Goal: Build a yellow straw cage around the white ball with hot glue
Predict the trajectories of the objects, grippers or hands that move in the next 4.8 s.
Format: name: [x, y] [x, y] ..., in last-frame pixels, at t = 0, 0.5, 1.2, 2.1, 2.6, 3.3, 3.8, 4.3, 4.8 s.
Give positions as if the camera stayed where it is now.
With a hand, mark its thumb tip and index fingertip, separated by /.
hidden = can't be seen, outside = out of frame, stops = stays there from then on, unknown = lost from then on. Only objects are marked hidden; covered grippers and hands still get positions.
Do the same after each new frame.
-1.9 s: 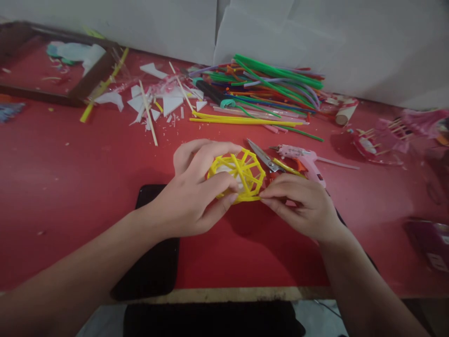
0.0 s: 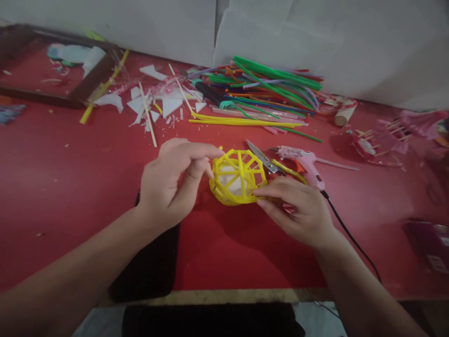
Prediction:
yellow straw cage with white ball: [238, 177] [237, 173] [235, 172] [234, 172] [233, 172] [230, 168] stops
pink hot glue gun: [302, 157] [302, 157] [302, 157] [302, 157] [303, 158] [303, 179] [303, 207] stops
left hand: [211, 164]/[227, 162] [236, 197]/[240, 191] [231, 194]/[235, 194] [232, 192]/[234, 192] [231, 193]/[234, 192] [230, 188]/[233, 187] stops
right hand: [260, 199]/[251, 197] [255, 201]/[245, 200] [256, 201]/[253, 203] [255, 204]/[254, 208] [306, 175]/[312, 178] unknown

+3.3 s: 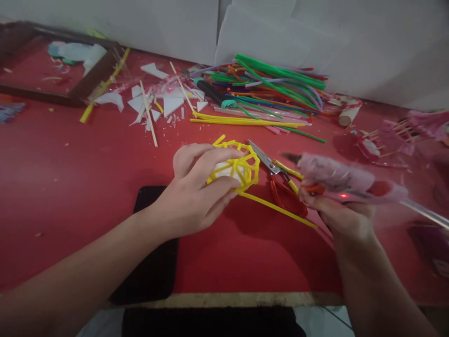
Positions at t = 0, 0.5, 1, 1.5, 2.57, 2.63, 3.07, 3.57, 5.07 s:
pink hot glue gun: [306, 180] [307, 210] [305, 212] [308, 212] [316, 206] [316, 206] [321, 202] [324, 158] [317, 163]
left hand: [231, 189]/[234, 188] [231, 190]/[233, 187] [230, 188]/[234, 187] [232, 189]/[234, 188] [230, 190]/[232, 188] [231, 190]/[232, 188] [231, 189]/[232, 188] [230, 190]/[232, 188] [231, 196]/[236, 197]

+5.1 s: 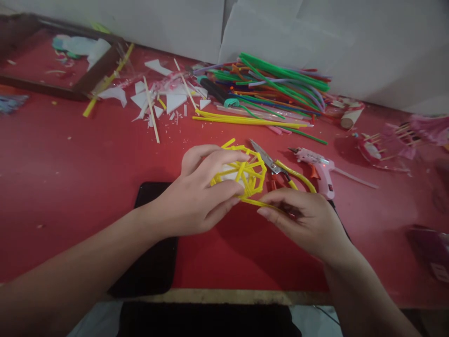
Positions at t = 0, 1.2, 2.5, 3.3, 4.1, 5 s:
left hand: [231, 193]/[236, 195] [231, 194]/[238, 195] [242, 202]/[243, 189] [239, 196]/[242, 193] [236, 196]/[246, 193] [236, 199]/[241, 200]
right hand: [259, 207]/[258, 207] [268, 196]/[253, 193] [257, 199]/[250, 198] [253, 202]/[250, 206] [256, 203]/[254, 206] [319, 171]/[322, 171]

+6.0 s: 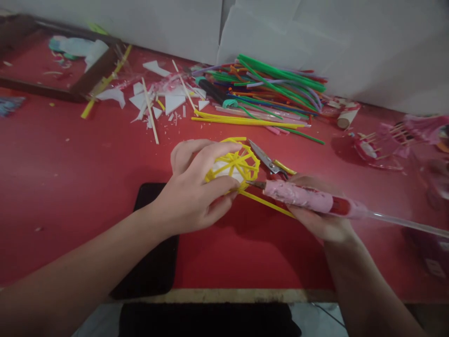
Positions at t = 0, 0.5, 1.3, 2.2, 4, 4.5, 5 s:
pink hot glue gun: [314, 199] [306, 204] [305, 204] [310, 201] [322, 153] [310, 157] [311, 156]
right hand: [285, 201]/[284, 201] [285, 203]/[286, 202] [285, 204]/[290, 204] [291, 203]/[296, 203] [304, 172]/[315, 171] [312, 168]/[314, 169] [257, 202]/[256, 204]

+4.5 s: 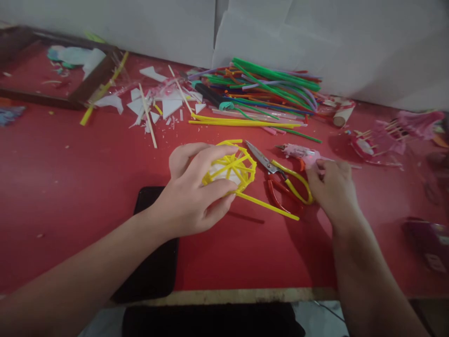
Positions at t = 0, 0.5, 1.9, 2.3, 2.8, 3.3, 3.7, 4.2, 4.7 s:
yellow straw cage with white ball: [229, 169] [229, 169] [234, 178] [236, 179] [238, 183] [239, 183] [236, 181] [234, 179] [234, 177]
left hand: [229, 192]/[231, 191] [229, 192]/[232, 189] [231, 201]/[236, 200] [229, 199]/[239, 200] [231, 201]/[240, 204] [235, 208]/[240, 201] [239, 207]/[238, 193] [232, 197]/[236, 195] [234, 198]/[237, 196]
right hand: [309, 167]/[311, 167] [255, 203]/[254, 204] [264, 199]/[258, 202] [265, 195]/[261, 195] [265, 200]/[256, 196] [265, 201]/[257, 199] [255, 203]/[251, 200] stops

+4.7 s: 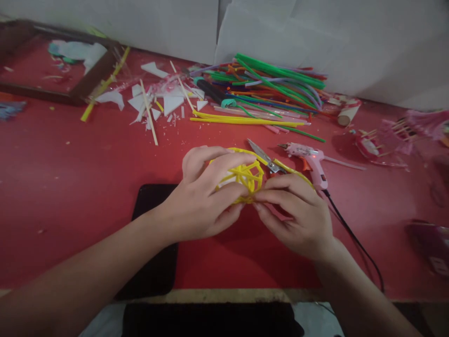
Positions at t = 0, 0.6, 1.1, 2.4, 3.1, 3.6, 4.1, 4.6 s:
pink hot glue gun: [310, 155] [310, 155] [310, 155] [310, 155] [310, 155] [310, 155] [324, 163] [336, 170]
right hand: [259, 201]/[253, 199] [273, 188]/[270, 184] [270, 194]/[267, 187] [256, 204]/[254, 205] [257, 207]/[257, 212] [258, 211]/[258, 212] unknown

